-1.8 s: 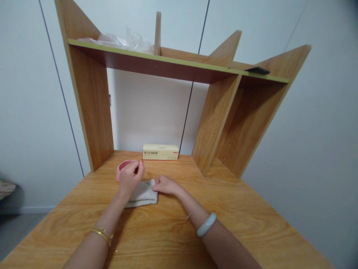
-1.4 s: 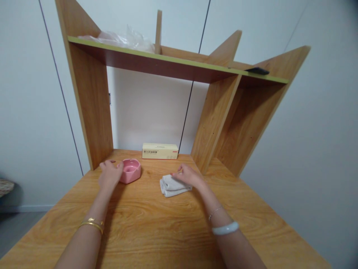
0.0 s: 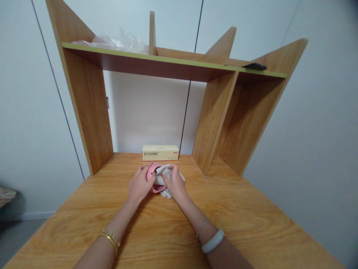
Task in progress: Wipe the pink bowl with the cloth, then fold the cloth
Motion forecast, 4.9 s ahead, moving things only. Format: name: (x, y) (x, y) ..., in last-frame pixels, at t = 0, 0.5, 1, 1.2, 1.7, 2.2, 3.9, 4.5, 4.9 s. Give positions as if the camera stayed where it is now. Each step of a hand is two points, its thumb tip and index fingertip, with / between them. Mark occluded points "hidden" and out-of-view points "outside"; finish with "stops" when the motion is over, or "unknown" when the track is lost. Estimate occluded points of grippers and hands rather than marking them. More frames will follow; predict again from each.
pink faceted bowl: (155, 178) (160, 172) (162, 174) (165, 174) (165, 171) (163, 174) (162, 172) (166, 169) (163, 173)
light grey cloth: (166, 180) (169, 184) (172, 184) (173, 186) (171, 186) (172, 186) (173, 181) stops
left hand: (153, 173)/(152, 163) (163, 181)/(153, 164) (162, 184)/(157, 166) (165, 186)/(161, 167) (168, 185)/(159, 168) (165, 185)/(158, 175) (165, 183)/(158, 173) (169, 183)/(159, 167) (165, 185)/(158, 169)
right hand: (164, 175)/(166, 168) (170, 175)/(171, 168) (173, 173)/(180, 160) (173, 175)/(181, 162) (173, 172)/(178, 162) (173, 175)/(180, 162) (173, 173)/(182, 161) (174, 170)/(174, 164) (173, 171)/(179, 160)

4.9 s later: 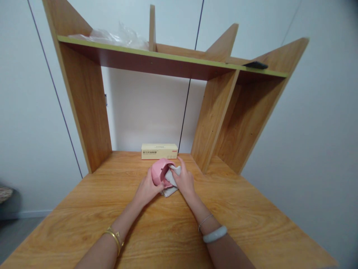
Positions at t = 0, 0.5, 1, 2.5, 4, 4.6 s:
pink faceted bowl: (162, 172) (165, 168) (164, 175) (160, 173) (168, 168) (187, 174)
light grey cloth: (171, 181) (171, 183) (173, 181) (175, 178) (185, 207) (185, 207)
left hand: (164, 184)/(156, 168) (166, 182)/(158, 166) (165, 185)/(158, 172) (161, 176)/(155, 173) (162, 176)/(160, 174) (165, 182)/(165, 190)
right hand: (172, 170)/(178, 159) (174, 170)/(176, 161) (174, 172)/(181, 158) (178, 165)/(185, 156) (179, 167)/(177, 167) (195, 168)/(197, 170)

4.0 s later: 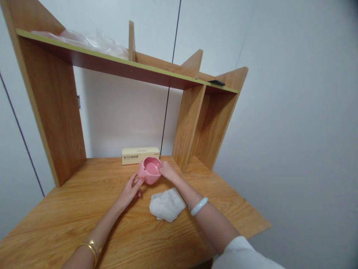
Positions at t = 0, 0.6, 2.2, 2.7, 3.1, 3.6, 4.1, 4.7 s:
pink faceted bowl: (150, 170) (169, 174) stops
light grey cloth: (167, 205) (167, 205) (182, 198) (184, 196) (185, 194) (169, 197) (169, 199) (176, 199)
left hand: (144, 179)/(143, 177) (148, 184)/(148, 192) (166, 203)/(161, 202) (170, 195)/(172, 192) (182, 199)/(187, 198) (151, 182)/(152, 185) (157, 203)/(154, 212) (158, 188)/(152, 202)
right hand: (161, 169)/(159, 169) (175, 168)/(177, 170) (202, 187)/(203, 189) unknown

